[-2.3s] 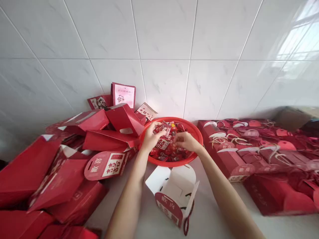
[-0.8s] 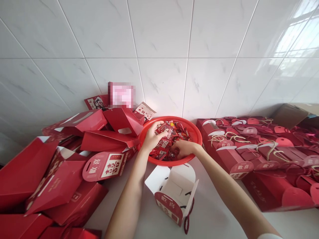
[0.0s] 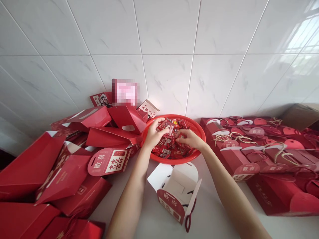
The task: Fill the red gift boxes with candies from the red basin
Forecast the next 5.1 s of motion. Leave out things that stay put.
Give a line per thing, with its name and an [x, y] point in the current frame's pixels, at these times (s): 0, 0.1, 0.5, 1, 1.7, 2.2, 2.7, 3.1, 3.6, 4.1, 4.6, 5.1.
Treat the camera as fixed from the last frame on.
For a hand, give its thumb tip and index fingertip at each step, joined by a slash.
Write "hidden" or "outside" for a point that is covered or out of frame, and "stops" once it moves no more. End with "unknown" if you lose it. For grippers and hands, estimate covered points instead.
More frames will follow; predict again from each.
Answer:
red gift box with cord handles: [176, 193] [176, 193] [176, 193] [176, 193] [176, 193] [176, 193] [176, 193] [189, 206] [195, 190] [194, 190] [193, 190] [191, 192]
handful of red wrapped candies: [166, 127] [167, 128] [166, 128] [169, 131] [180, 141] [181, 195] [181, 195] [193, 205] [191, 188] hidden hidden hidden
left hand: [167, 128]/[165, 120] [168, 129]/[166, 120] [169, 129]/[166, 121] [169, 129]/[167, 120] [184, 151]/[188, 133] [179, 175]/[186, 168] [169, 167]/[167, 160] [182, 185]/[178, 179] [178, 192]/[189, 184] [194, 210]/[192, 189] [186, 181]/[202, 179] [188, 189]/[198, 185]
right hand: [176, 140]/[176, 139] [177, 144]/[177, 144] [182, 154]/[172, 153] [177, 141]/[178, 137] [188, 144]/[193, 133] [187, 174]/[186, 168] [196, 200]/[196, 187] [214, 203]/[219, 212] [206, 190]/[215, 194] [206, 186]/[203, 171] [218, 186]/[212, 184] [202, 210]/[208, 213]

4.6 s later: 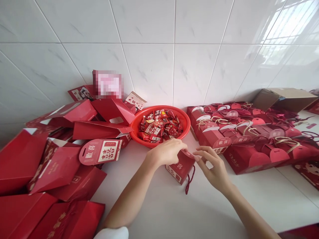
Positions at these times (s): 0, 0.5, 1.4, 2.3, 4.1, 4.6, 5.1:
red gift box with cord handles: [180, 166] [179, 169] [186, 172] [196, 164] hidden hidden hidden
right hand: [197, 156]/[193, 157] [186, 178]/[192, 181] [193, 172]/[192, 172] [193, 150]/[206, 159] unknown

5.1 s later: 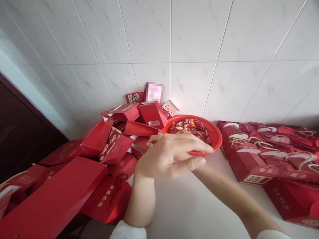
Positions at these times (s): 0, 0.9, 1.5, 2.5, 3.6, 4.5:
red gift box with cord handles: [143, 147] [206, 177] [206, 182] [202, 182] [195, 177] [195, 177]
left hand: [206, 160]/[217, 157] [202, 166]/[206, 164] [201, 157]/[204, 162] unknown
right hand: [147, 141]/[151, 144] [221, 162]/[219, 164] [224, 187]/[221, 194] [217, 197]/[206, 155] [195, 134]/[194, 132] [194, 142]/[188, 131]

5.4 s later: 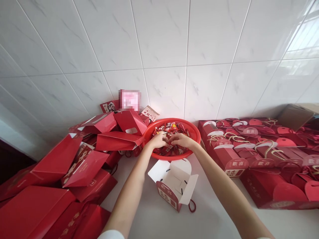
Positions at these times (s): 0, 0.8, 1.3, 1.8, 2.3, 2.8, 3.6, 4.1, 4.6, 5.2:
red gift box with cord handles: [174, 185] [174, 185] [174, 185] [174, 185] [174, 185] [174, 185] [174, 185] [174, 185] [176, 188] [178, 191]
handful of red wrapped candies: [169, 140] [178, 133] [184, 135] [184, 134] [182, 135] [182, 134] [176, 145] [174, 171] [174, 188] [180, 190]
left hand: [169, 146]/[169, 145] [176, 131]/[175, 132] [161, 140]/[160, 135] [169, 133]/[167, 133] [182, 133]/[179, 132] [170, 140]/[175, 137] [169, 164]/[171, 157] [160, 179]/[160, 170] unknown
right hand: [170, 144]/[168, 143] [176, 133]/[177, 126] [184, 130]/[181, 126] [184, 129]/[182, 126] [180, 128]/[180, 127] [182, 128]/[184, 124] [179, 144]/[173, 137] [171, 170]/[160, 168] [182, 168]/[174, 162] [193, 192]/[186, 184]

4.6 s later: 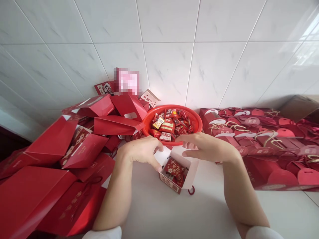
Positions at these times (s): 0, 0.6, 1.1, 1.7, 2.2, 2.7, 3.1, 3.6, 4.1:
red gift box with cord handles: [176, 171] [179, 174] [178, 175] [180, 177] [177, 178] [176, 178] [177, 178] [193, 175] [192, 173]
right hand: [184, 153]/[176, 147] [194, 175]/[187, 168] [185, 167]/[186, 149] [185, 168]/[185, 160] [188, 174]/[184, 164] [192, 166]/[190, 166] [195, 181]/[199, 183] [192, 168]/[189, 163] [188, 164]/[186, 162]

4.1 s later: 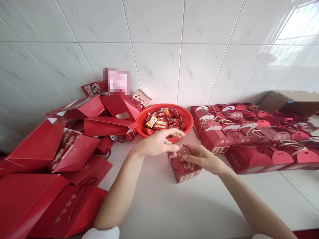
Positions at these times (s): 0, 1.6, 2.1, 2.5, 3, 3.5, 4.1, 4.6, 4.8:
red gift box with cord handles: [185, 165] hidden outside hidden hidden hidden hidden hidden hidden
red paper gift bag with oval window: [109, 127] [109, 127] [109, 127] [109, 127] [105, 127] [169, 147] [176, 160] [170, 157] [170, 157]
left hand: [179, 151]/[184, 138] [192, 143]/[191, 135] [192, 149]/[194, 144] [204, 180]/[210, 176] [187, 181]/[196, 176] [154, 127]/[157, 123] [171, 144]/[168, 146] [163, 132]/[158, 138] [158, 119]/[157, 124]

